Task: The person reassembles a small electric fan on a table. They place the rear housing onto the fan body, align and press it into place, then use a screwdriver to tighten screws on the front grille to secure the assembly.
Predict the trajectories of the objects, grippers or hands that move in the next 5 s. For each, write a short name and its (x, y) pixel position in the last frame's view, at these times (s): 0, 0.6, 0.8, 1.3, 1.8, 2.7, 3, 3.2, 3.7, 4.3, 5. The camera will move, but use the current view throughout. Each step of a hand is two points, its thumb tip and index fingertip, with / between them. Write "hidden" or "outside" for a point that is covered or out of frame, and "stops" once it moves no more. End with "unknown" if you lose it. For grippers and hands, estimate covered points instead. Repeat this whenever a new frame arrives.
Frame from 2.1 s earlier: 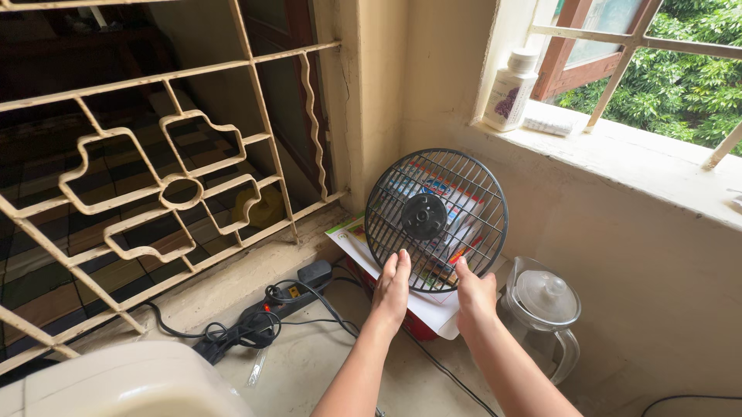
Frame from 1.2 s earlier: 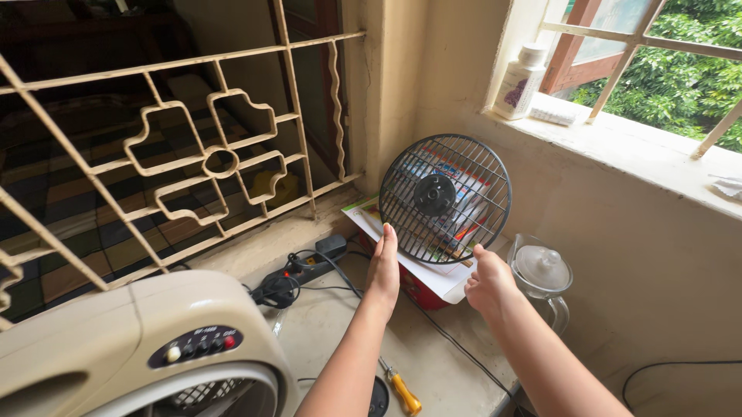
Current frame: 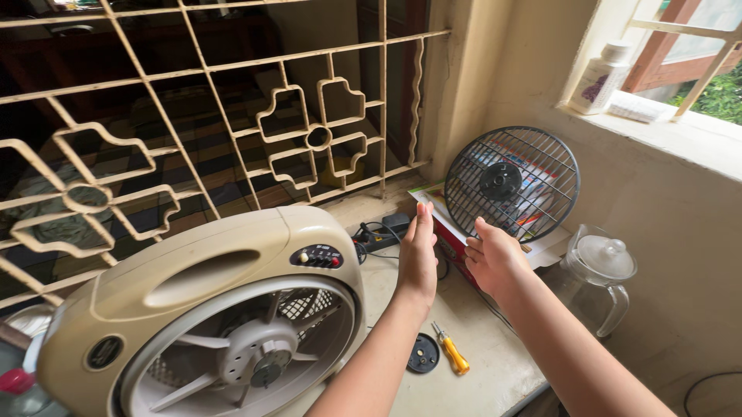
beige electric fan body: (220, 322) (220, 322) (220, 322) (220, 322) (220, 322) (220, 322) (220, 322) (220, 322) (220, 322) (220, 322) (275, 318)
left hand: (419, 206)/(426, 204) (355, 222)/(377, 207) (331, 221)/(354, 207) (248, 239)/(287, 217) (183, 257)/(234, 227) (116, 310)/(183, 282) (118, 316)/(169, 297) (130, 320)/(142, 299) (211, 302)/(141, 273) (219, 272)/(173, 245) (191, 288)/(164, 251)
right hand: (479, 220)/(477, 233) (426, 214)/(426, 212) (407, 209)/(414, 201) (347, 214)/(356, 192) (315, 229)/(327, 192) (273, 274)/(264, 231) (269, 281)/(255, 236) (269, 279)/(257, 227) (289, 264)/(283, 215) (289, 251)/(292, 205) (289, 267)/(296, 205)

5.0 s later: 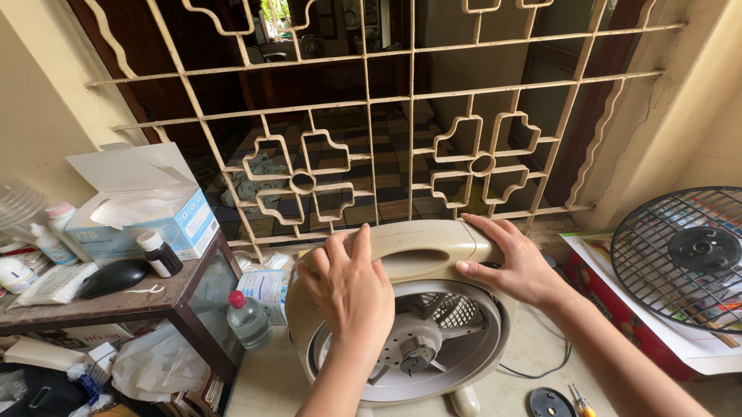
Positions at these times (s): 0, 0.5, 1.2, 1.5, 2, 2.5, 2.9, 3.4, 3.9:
left hand: (375, 265)/(364, 230) (376, 265)/(365, 227) (373, 265)/(366, 225) (372, 266)/(366, 223) (372, 264)/(362, 231) (370, 265)/(355, 233) (366, 266)/(355, 234) (370, 263)/(367, 232) (380, 254)/(378, 223)
right hand: (457, 270)/(467, 216) (461, 270)/(465, 215) (460, 270)/(465, 221) (459, 276)/(467, 225) (461, 276)/(472, 229) (438, 277)/(444, 218) (432, 277)/(436, 226) (436, 272)/(441, 228) (448, 268)/(454, 225)

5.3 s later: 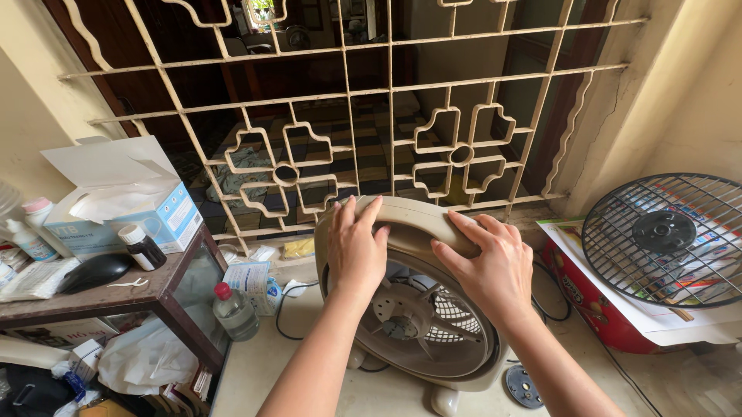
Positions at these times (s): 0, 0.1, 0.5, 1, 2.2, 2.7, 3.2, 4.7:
left hand: (385, 229)/(378, 197) (386, 230)/(377, 198) (384, 226)/(374, 195) (432, 235)/(385, 208) (417, 229)/(384, 206) (402, 230)/(383, 204) (400, 222)/(381, 206) (389, 223)/(362, 205)
right hand: (435, 246)/(452, 213) (435, 245)/(451, 213) (437, 249)/(456, 211) (471, 267)/(489, 220) (464, 254)/(468, 217) (460, 257)/(465, 221) (457, 260)/(460, 223) (438, 269)/(451, 233)

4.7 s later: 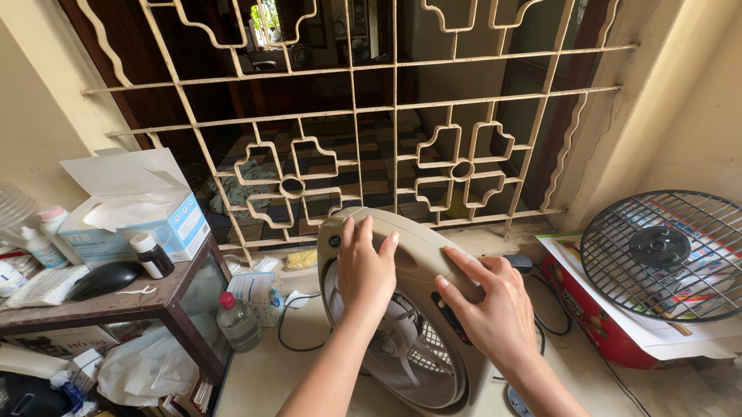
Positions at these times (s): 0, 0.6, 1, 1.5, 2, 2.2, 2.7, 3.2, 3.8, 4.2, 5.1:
beige electric fan body: (408, 313) (407, 315) (406, 314) (407, 314) (409, 314) (411, 314) (420, 316) (434, 316) (449, 316) (453, 316) (455, 317)
left hand: (393, 237)/(366, 219) (388, 237)/(363, 219) (408, 240)/(359, 222) (406, 240)/(360, 220) (408, 241)/(363, 221) (407, 240)/(362, 221) (415, 245)/(370, 219) (431, 249)/(388, 219) (443, 249)/(404, 216) (444, 247)/(411, 215) (460, 258)/(411, 227)
right hand: (440, 282)/(452, 248) (435, 288)/(450, 253) (423, 294)/(435, 237) (420, 248)/(418, 221) (428, 239)/(422, 225) (426, 237)/(420, 224) (436, 246)/(430, 229) (454, 253)/(448, 234) (466, 255)/(464, 237) (470, 253)/(469, 237) (467, 251)/(459, 230)

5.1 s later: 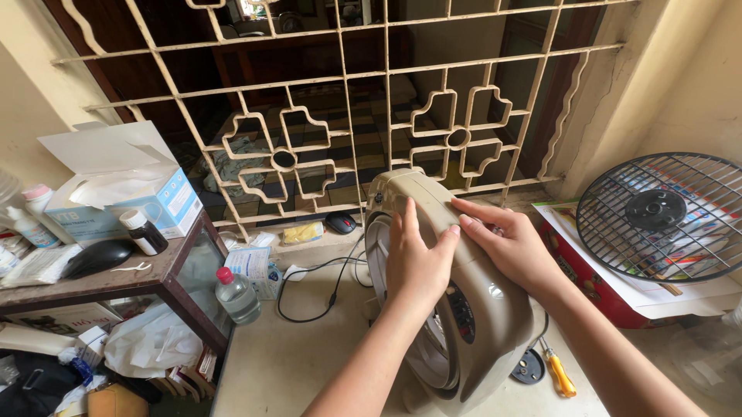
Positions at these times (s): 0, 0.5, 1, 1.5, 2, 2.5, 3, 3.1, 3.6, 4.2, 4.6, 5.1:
beige electric fan body: (450, 287) (444, 289) (435, 288) (427, 289) (417, 288) (404, 291) (396, 293) (395, 292) (390, 293) (383, 292) stops
left hand: (454, 228)/(404, 198) (447, 223)/(402, 202) (436, 221)/(394, 201) (427, 222)/(386, 202) (416, 220)/(380, 198) (405, 220)/(371, 197) (396, 223)/(369, 199) (394, 225)/(368, 200) (392, 225)/(367, 199) (385, 225)/(366, 198) (386, 227)/(363, 201) (391, 231)/(354, 205)
right hand: (461, 221)/(453, 200) (459, 219)/(449, 201) (445, 220)/(439, 201) (436, 223)/(433, 204) (424, 221)/(425, 201) (416, 223)/(418, 204) (410, 226)/(413, 208) (409, 225)/(411, 207) (405, 227)/(409, 208) (399, 228)/(407, 211) (395, 230)/(401, 208) (398, 202)/(393, 184)

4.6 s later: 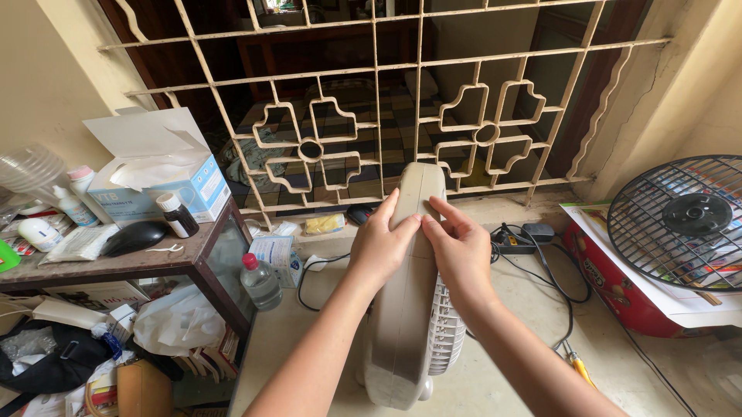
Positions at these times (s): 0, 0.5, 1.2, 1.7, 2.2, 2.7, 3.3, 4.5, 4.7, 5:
beige electric fan body: (412, 283) (411, 282) (412, 281) (410, 280) (402, 282) (396, 282) (392, 282) (385, 279) stops
left hand: (417, 217)/(393, 190) (423, 221)/(385, 193) (446, 258)/(385, 198) (440, 256)/(386, 192) (428, 260)/(380, 193) (417, 262)/(376, 191) (408, 265)/(374, 192) (378, 265)/(367, 188) (374, 265)/(365, 188) (369, 266)/(362, 189)
right hand: (426, 220)/(432, 199) (431, 192)/(425, 174) (432, 183)/(420, 172) (445, 203)/(416, 168) (428, 193)/(402, 166) (428, 192)/(402, 166) (427, 193)/(403, 167) (424, 196)/(405, 167) stops

